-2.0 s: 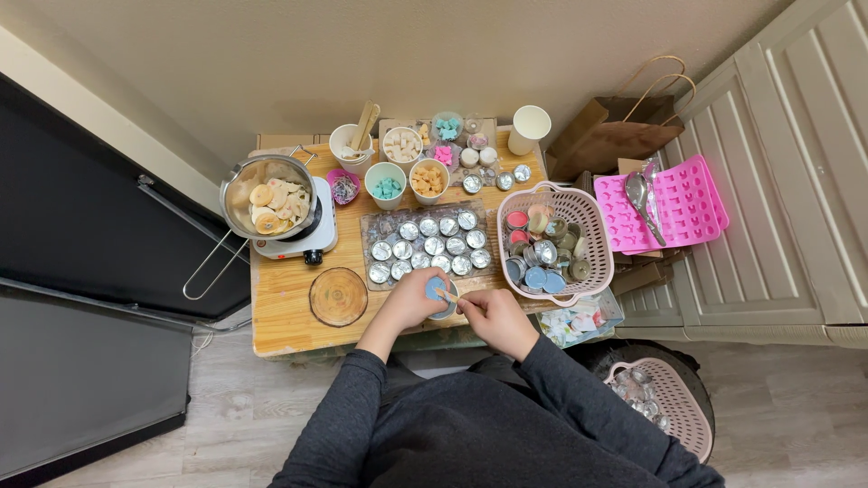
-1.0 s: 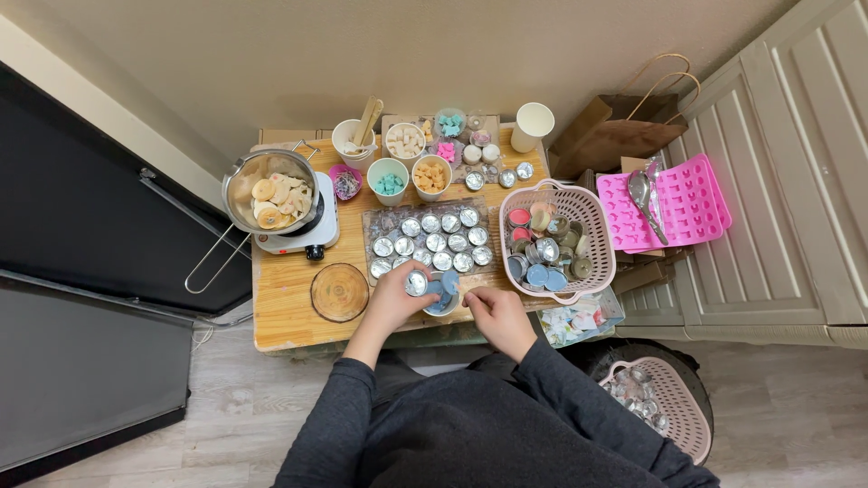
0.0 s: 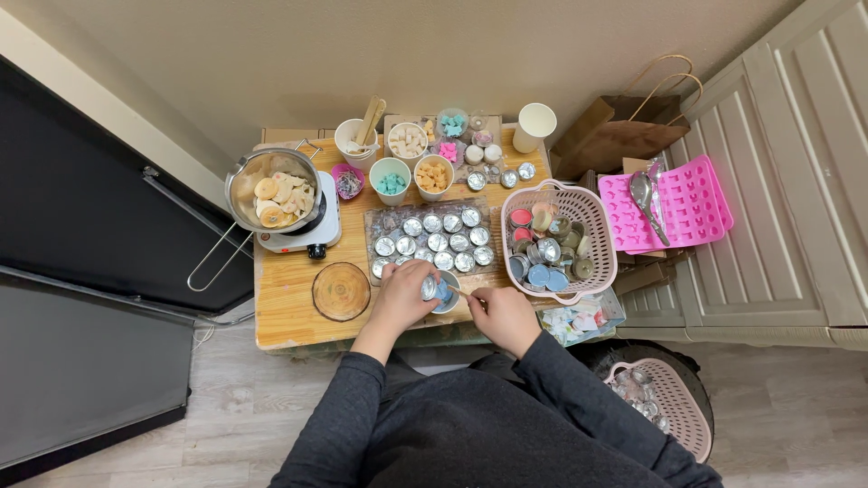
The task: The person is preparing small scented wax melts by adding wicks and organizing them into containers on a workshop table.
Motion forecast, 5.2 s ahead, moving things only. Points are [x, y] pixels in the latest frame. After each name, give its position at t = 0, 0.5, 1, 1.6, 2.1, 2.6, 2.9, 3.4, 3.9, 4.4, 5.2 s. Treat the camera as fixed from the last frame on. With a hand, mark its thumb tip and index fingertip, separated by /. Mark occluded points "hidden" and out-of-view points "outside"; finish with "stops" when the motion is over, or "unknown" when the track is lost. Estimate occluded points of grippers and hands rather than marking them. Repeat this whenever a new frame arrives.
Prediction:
wooden craft stick: [460, 291] [457, 294] [522, 289] [639, 320] [633, 330] [654, 331] [664, 309] [588, 289] [508, 255] [465, 265] [470, 304]
tealight tin with blue wax: [429, 287] [420, 280] [463, 274] [612, 320] [579, 314] stops
tealight tin with blue wax: [538, 275] [538, 275] [538, 275] [538, 275] [538, 275] [556, 275] [557, 273] [558, 271] [485, 261] [442, 281] [452, 289]
left hand: [439, 303]/[433, 282] [445, 292]/[429, 272] [482, 287]/[476, 258] [577, 311]/[586, 274] [562, 291]/[564, 267] [576, 287]/[554, 265] [578, 287]/[559, 271] [575, 284]/[565, 258] [499, 282]/[484, 248] [471, 291]/[451, 270] [465, 297]/[464, 285]
right hand: [469, 299]/[471, 300] [473, 306]/[473, 302] [508, 288]/[503, 293] [627, 325]/[625, 330] [621, 329]/[619, 342] [639, 330]/[629, 339] [649, 309]/[636, 318] [607, 285]/[599, 282] [503, 264]/[495, 274] [481, 275]/[473, 286] [484, 316]/[486, 317]

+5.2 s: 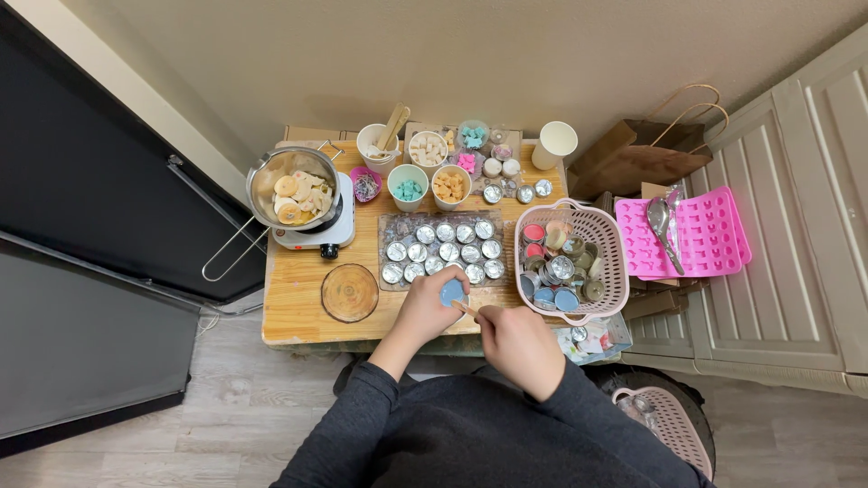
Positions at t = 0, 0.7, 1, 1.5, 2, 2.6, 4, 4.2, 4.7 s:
wooden craft stick: [467, 309] [458, 311] [454, 310] [452, 312] [450, 307] [466, 301] [465, 295] [463, 295] [452, 292]
tealight tin with blue wax: [452, 293] [447, 297] [444, 299] [444, 300] [440, 296] [435, 302] [440, 298] [430, 297] [430, 297]
left hand: [463, 301]/[463, 289] [458, 306]/[456, 293] [457, 309]/[453, 296] [457, 309]/[453, 298] [449, 305]/[445, 287] [456, 314]/[453, 279] [448, 310]/[445, 282] stops
right hand: [480, 322]/[482, 323] [473, 325]/[474, 329] [465, 325]/[467, 328] [458, 323]/[463, 327] [452, 312]/[463, 322] [466, 304]/[469, 307] [480, 308]/[478, 300] [480, 311]/[471, 296] [479, 317]/[462, 287]

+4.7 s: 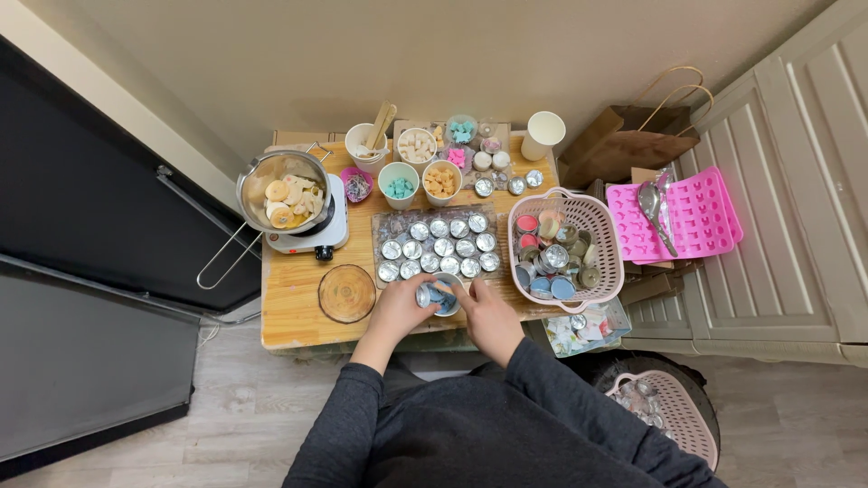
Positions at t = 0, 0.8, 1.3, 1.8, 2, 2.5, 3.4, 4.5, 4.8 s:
wooden craft stick: [445, 289] [476, 298] [588, 275] [587, 273] [592, 268] [607, 281] [477, 244] [454, 307] [451, 304]
tealight tin with blue wax: [423, 296] [435, 283] [556, 256] hidden hidden hidden hidden hidden hidden
tealight tin with blue wax: hidden hidden hidden hidden hidden [531, 267] [423, 282] [443, 293] [442, 292]
left hand: [439, 307]/[433, 279] [464, 291]/[441, 284] [574, 268]/[555, 243] [564, 285]/[571, 245] [565, 276]/[568, 238] [534, 268]/[536, 237] [451, 294]/[433, 275] [451, 303]/[455, 290] [450, 301]/[452, 288]
right hand: [473, 312]/[454, 283] [490, 316]/[480, 295] [596, 297]/[591, 290] [575, 296]/[592, 296] [574, 292]/[591, 293] [581, 291]/[600, 298] [484, 262]/[483, 276] [468, 319]/[466, 316] [463, 316]/[461, 317]

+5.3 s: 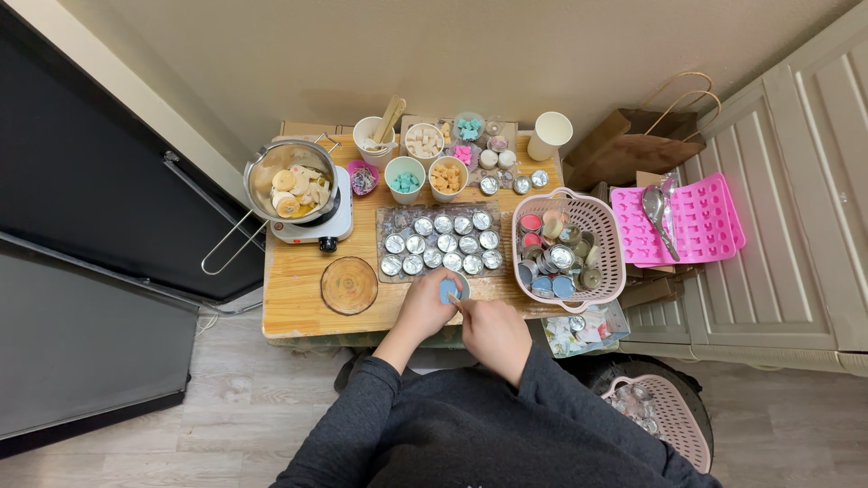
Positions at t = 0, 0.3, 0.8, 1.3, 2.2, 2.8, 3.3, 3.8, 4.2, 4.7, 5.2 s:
wooden craft stick: [456, 302] [453, 299] [455, 300] [460, 299] [455, 301] [471, 294] [466, 302] [474, 296] [460, 294] [462, 292] [449, 293]
tealight tin with blue wax: [448, 290] [446, 290] [450, 289] [452, 288] [450, 291] [434, 289] [444, 294] [445, 293] [446, 293] [436, 293] [419, 289]
left hand: [453, 303]/[458, 288] [456, 303]/[458, 288] [458, 299]/[461, 287] [459, 298]/[462, 285] [457, 302]/[448, 295] [455, 305]/[450, 276] [461, 306]/[455, 281] [462, 312]/[454, 281] [467, 308]/[453, 290] [460, 313]/[448, 290] [436, 302]/[428, 282]
right hand: [466, 314]/[462, 311] [462, 313]/[459, 310] [460, 310]/[460, 310] [465, 308]/[463, 304] [463, 312]/[465, 308] [474, 299]/[474, 298] [469, 305]/[466, 303] [480, 303]/[479, 304] [474, 300]/[471, 303] [476, 299]/[476, 296] [473, 306]/[458, 289]

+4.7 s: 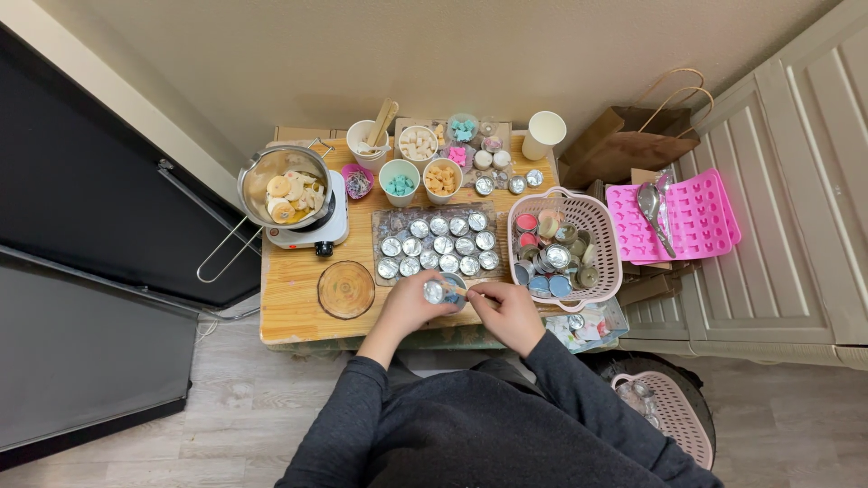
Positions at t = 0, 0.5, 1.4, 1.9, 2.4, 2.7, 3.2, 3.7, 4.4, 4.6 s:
wooden craft stick: [458, 290] [446, 291] [461, 295] [514, 286] [594, 277] [588, 270] [590, 264] [597, 261] [462, 269] [461, 262]
tealight tin with blue wax: [433, 291] [416, 288] [414, 289] [485, 260] [556, 257] hidden hidden hidden hidden hidden
tealight tin with blue wax: hidden hidden hidden hidden [541, 292] [541, 292] [541, 292] [553, 279] [458, 280] [452, 280]
left hand: [456, 311]/[444, 288] [432, 301]/[424, 281] [433, 301]/[424, 284] [501, 264]/[475, 243] [560, 275]/[559, 241] [554, 280]/[558, 246] [553, 279]/[559, 242] [551, 282]/[546, 268] [454, 275]/[462, 282] [447, 277]/[453, 283]
right hand: [472, 296]/[472, 293] [470, 304]/[455, 287] [476, 308]/[475, 300] [529, 302]/[524, 304] [602, 302]/[595, 310] [565, 298]/[582, 295] [566, 295]/[587, 292] [569, 280]/[596, 290] [474, 279]/[475, 274] [465, 275]/[471, 272]

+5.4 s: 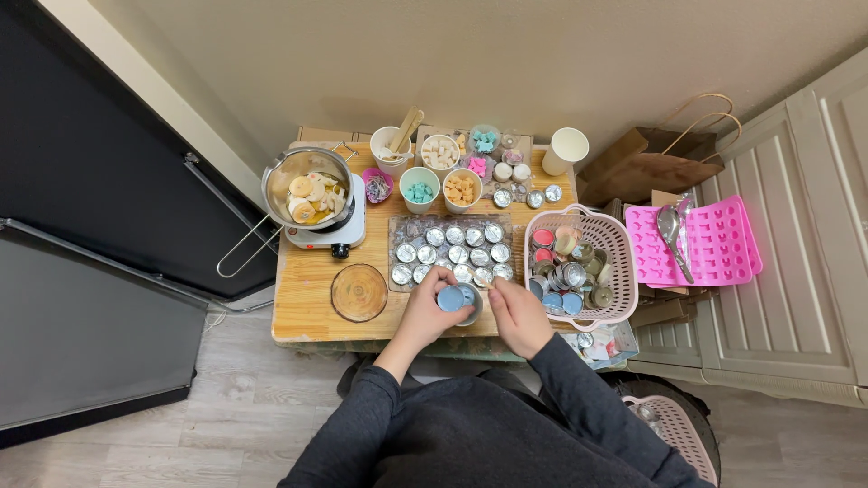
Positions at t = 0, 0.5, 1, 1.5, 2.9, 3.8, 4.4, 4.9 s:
wooden craft stick: [490, 287] [465, 310] [468, 317] [465, 315] [475, 301] [474, 311] [479, 307] [471, 302]
right hand: [491, 292]/[499, 300] [481, 321]/[484, 326] [478, 322]/[482, 331] [470, 319]/[477, 328] [477, 308]/[480, 315] [476, 313]/[481, 320] [487, 314]/[491, 321] [481, 312]/[481, 314]

